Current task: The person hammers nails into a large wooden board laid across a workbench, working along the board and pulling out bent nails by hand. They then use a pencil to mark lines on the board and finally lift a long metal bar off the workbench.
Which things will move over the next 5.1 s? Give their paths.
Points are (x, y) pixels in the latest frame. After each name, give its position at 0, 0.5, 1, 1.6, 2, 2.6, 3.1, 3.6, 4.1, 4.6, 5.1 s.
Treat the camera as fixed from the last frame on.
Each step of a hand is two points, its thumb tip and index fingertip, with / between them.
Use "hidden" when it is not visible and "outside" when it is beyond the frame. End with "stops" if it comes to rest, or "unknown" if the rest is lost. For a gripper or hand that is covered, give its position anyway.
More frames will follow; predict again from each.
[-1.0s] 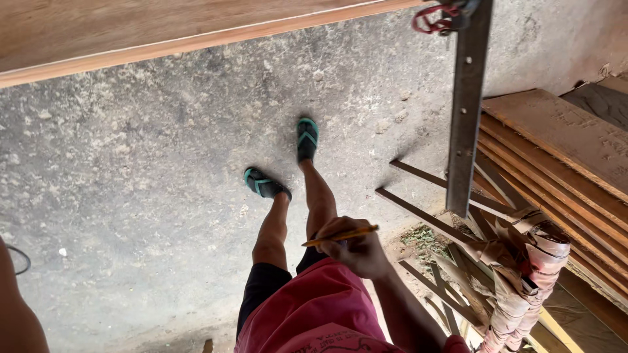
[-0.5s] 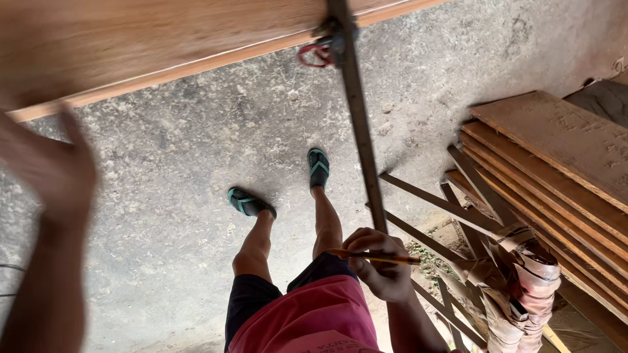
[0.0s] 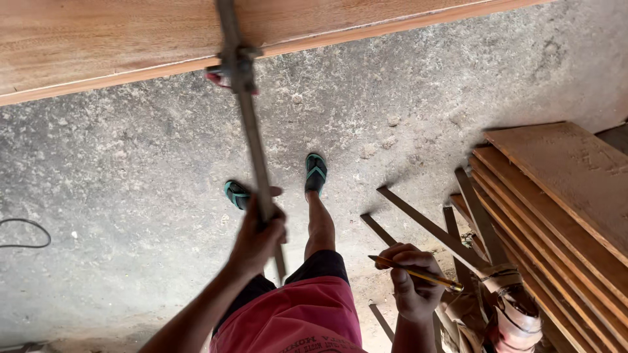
yellow pencil: (416, 273) (479, 252) (413, 143) (361, 15) (349, 14) (351, 16) (364, 9) (376, 199) outside outside outside
left hand: (285, 219)/(284, 188) (363, 194)/(349, 174) (262, 183)/(253, 172) (269, 200)/(264, 186) (266, 205)/(263, 185) (266, 207)/(264, 186) (269, 206)/(266, 186) (198, 238)/(156, 208) outside outside outside
right hand: (394, 267)/(395, 257) (456, 247)/(459, 234) (383, 130)/(389, 123) (330, 14)/(340, 16) (319, 17)/(323, 14) (322, 13)/(324, 24) (341, 10)/(342, 15) (353, 183)/(355, 183) outside outside outside

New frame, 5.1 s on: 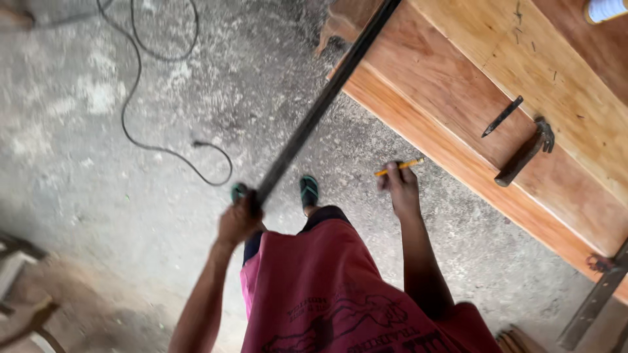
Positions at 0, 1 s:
yellow pencil: (399, 167) (344, 225)
long black metal bar: (322, 103) (387, 136)
left hand: (263, 211)/(253, 188) (268, 230)/(279, 211)
right hand: (391, 164)/(384, 170) (343, 212)/(347, 210)

